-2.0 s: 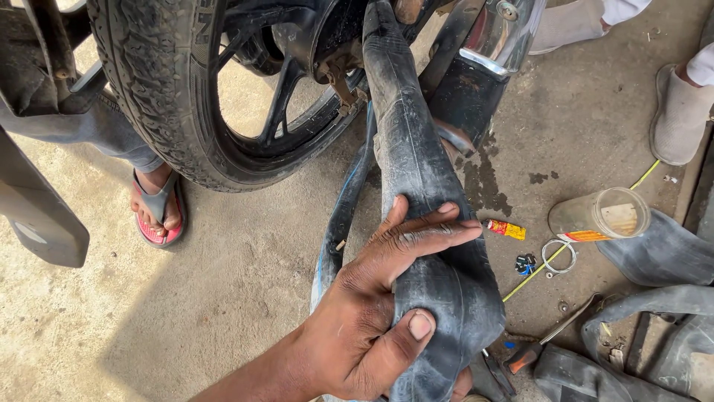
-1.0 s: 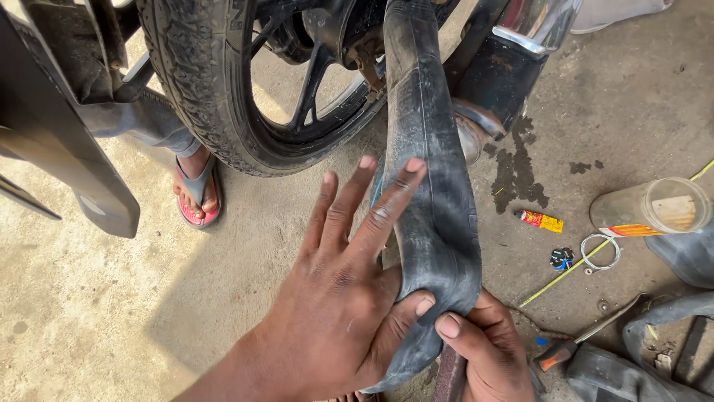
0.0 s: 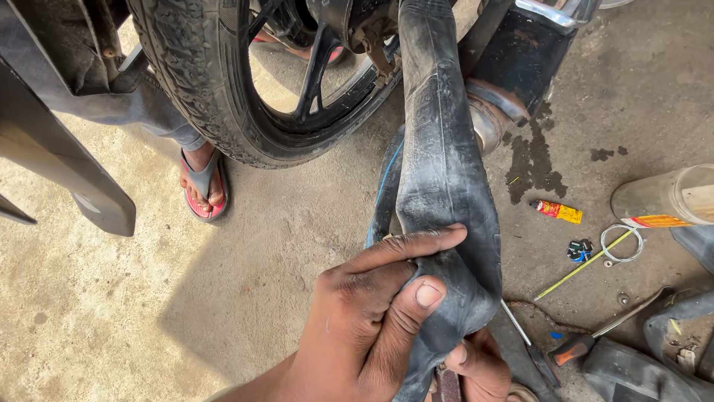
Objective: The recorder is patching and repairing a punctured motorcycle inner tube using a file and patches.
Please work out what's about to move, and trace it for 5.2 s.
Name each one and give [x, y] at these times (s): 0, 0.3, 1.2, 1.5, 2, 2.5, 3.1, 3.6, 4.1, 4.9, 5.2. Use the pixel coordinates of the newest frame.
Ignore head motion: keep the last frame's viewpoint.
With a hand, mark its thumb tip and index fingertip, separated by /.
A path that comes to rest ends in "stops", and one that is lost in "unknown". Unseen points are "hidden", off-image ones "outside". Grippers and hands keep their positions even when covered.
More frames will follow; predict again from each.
grey-black rubber inner tube: [448, 207] [450, 207] [451, 207] [451, 204] [449, 206] [444, 197] [445, 196] [454, 203] [455, 199] [448, 194] [447, 190]
left hand: [430, 286]/[431, 295] [436, 282]/[433, 305] [437, 278]/[426, 318] [444, 291]/[445, 317] [446, 305]/[419, 343] [434, 289]/[397, 323] [427, 292]/[422, 308] [431, 292]/[421, 317] [434, 279]/[412, 313] [433, 267]/[419, 301] [427, 265]/[413, 300]
right hand: [460, 347]/[434, 283] [458, 353]/[438, 291] [462, 354]/[431, 290] [461, 354]/[432, 292] [455, 348]/[430, 291] [454, 338]/[434, 293] [456, 341]/[428, 286] [452, 353]/[423, 299] [462, 342]/[442, 284] [455, 339]/[431, 291] [462, 340]/[442, 289]

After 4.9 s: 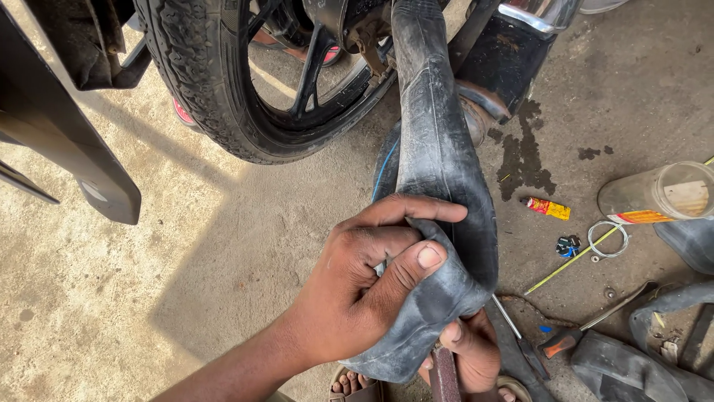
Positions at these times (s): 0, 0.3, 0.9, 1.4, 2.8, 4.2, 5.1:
grey-black rubber inner tube: [446, 184] [446, 180] [449, 205] [462, 187] [396, 168] [395, 175] [395, 180]
flat reddish-brown file: [444, 376] [451, 376] [461, 374] [473, 396] [482, 311] [485, 292] [462, 308]
left hand: [435, 248]/[420, 284] [428, 247]/[414, 283] [424, 269]/[402, 287] outside/[494, 249] [452, 253]/[397, 273] [439, 258]/[405, 271] [444, 255]/[406, 267]
right hand: [453, 327]/[429, 282] [459, 327]/[440, 279] [473, 316]/[453, 278] [470, 357]/[448, 294] [524, 158]/[492, 174] [478, 134]/[482, 137] [479, 127]/[479, 127]

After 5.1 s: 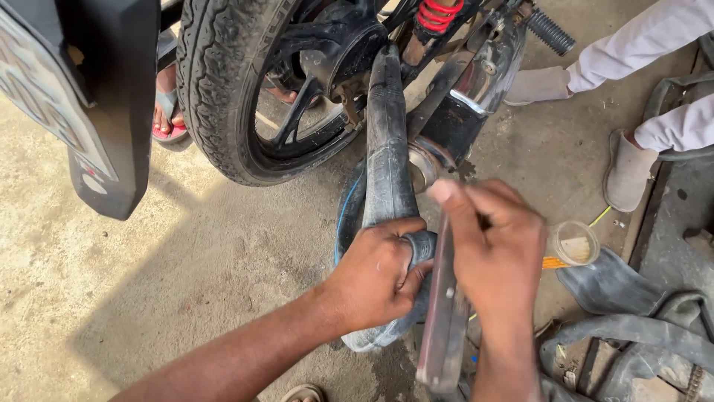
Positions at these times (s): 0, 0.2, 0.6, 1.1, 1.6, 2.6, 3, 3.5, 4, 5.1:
grey-black rubber inner tube: [390, 203] [391, 204] [394, 203] [394, 204] [396, 194] [423, 188] [409, 192] [397, 187] [396, 192] [404, 194]
flat reddish-brown file: [446, 301] [461, 267] [451, 306] [484, 249] [491, 243] [439, 353] [481, 355] [467, 296] [478, 222] [493, 300]
left hand: [425, 268]/[394, 276] [424, 267]/[386, 277] [427, 272]/[390, 282] [419, 273]/[398, 278] [424, 274]/[421, 268] [455, 293]/[457, 264] [434, 260]/[435, 245] [423, 252]/[391, 263] [413, 270]/[409, 260] [424, 275]/[444, 256]
right hand: [467, 166]/[465, 167] [504, 151]/[497, 156] [486, 166]/[481, 169] [514, 132]/[506, 141] [504, 162]/[504, 162] [447, 293]/[428, 291] [532, 262]/[510, 259] [466, 162]/[464, 169] [488, 129]/[484, 140] [499, 171]/[488, 185]

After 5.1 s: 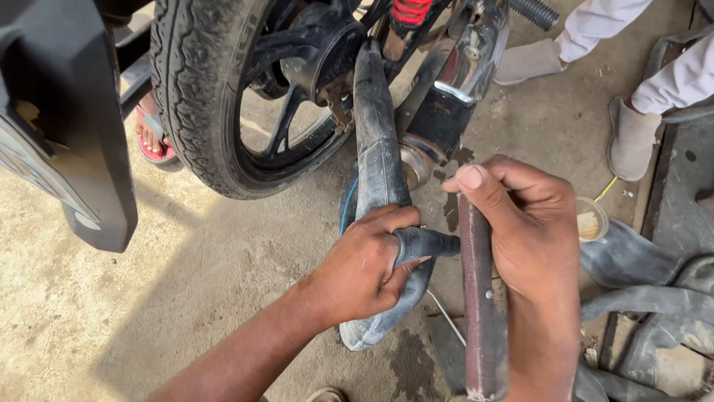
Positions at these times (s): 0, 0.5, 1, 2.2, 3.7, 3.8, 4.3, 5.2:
grey-black rubber inner tube: [383, 192] [407, 187] [394, 194] [378, 192] [380, 189] [380, 198] [380, 185] [390, 182]
flat reddish-brown file: [480, 296] [472, 355] [470, 345] [457, 270] [450, 259] [463, 269] [454, 261] [459, 354]
left hand: [411, 274]/[429, 252] [445, 308]/[450, 267] [406, 276]/[427, 254] [417, 263]/[387, 270] [417, 262]/[401, 263] [415, 257]/[394, 263] [417, 264]/[415, 256] [430, 305]/[387, 294]
right hand: [475, 162]/[467, 177] [479, 282]/[464, 252] [496, 240]/[500, 241] [426, 171]/[448, 187] [448, 179]/[461, 194] [495, 139]/[505, 167] [455, 159]/[469, 181] [468, 289]/[437, 280]

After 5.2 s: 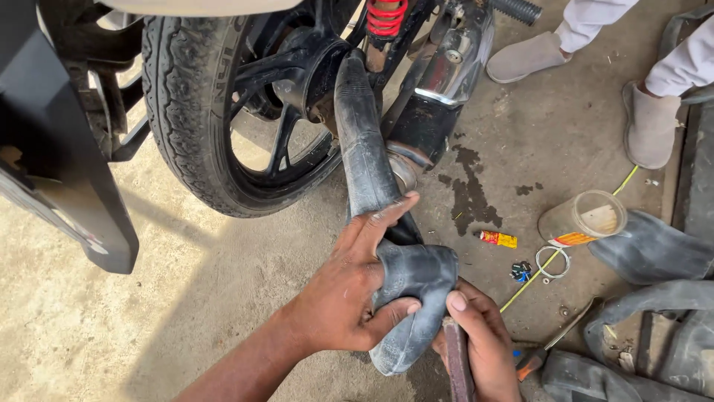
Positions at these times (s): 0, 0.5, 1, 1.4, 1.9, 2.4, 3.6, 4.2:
grey-black rubber inner tube: [375, 195] [401, 202] [399, 203] [395, 209] [377, 205] [368, 204] [372, 210] [379, 206]
flat reddish-brown file: [459, 363] [435, 364] [444, 368] [513, 361] [458, 244] [448, 254] [456, 306] [492, 320]
left hand: [415, 315]/[374, 306] [418, 291]/[436, 223] [436, 325]/[434, 280] [413, 289]/[430, 268] [390, 278]/[392, 274] [384, 284]/[394, 276] [400, 296]/[389, 296] [411, 292]/[420, 281]
right hand: [463, 296]/[434, 288] [419, 300]/[400, 295] [429, 307]/[410, 299] [515, 281]/[506, 278] [457, 140]/[472, 167] [446, 128]/[462, 159] [417, 182]/[444, 207] [494, 184]/[493, 211]

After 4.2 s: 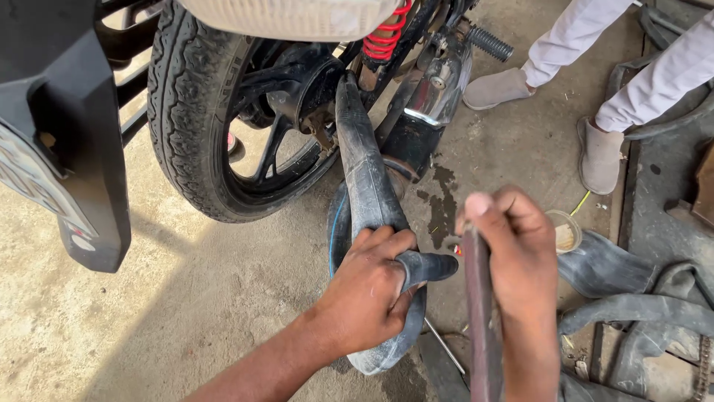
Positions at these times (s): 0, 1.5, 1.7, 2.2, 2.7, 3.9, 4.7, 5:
grey-black rubber inner tube: [377, 213] [374, 214] [369, 212] [368, 216] [370, 212] [382, 248] stops
flat reddish-brown file: [482, 318] [428, 289] [425, 315] [459, 251] hidden hidden hidden hidden
left hand: [405, 295]/[414, 284] [400, 298]/[392, 295] [407, 282]/[393, 284] [407, 281]/[392, 273] [405, 348]/[397, 308] [336, 300]/[350, 321] [334, 296]/[345, 330] [336, 297]/[342, 329]
right hand: [485, 195]/[483, 219] [421, 188]/[441, 214] [458, 186]/[468, 209] [515, 155]/[515, 194] [409, 311]/[417, 296] [405, 352]/[380, 325] stops

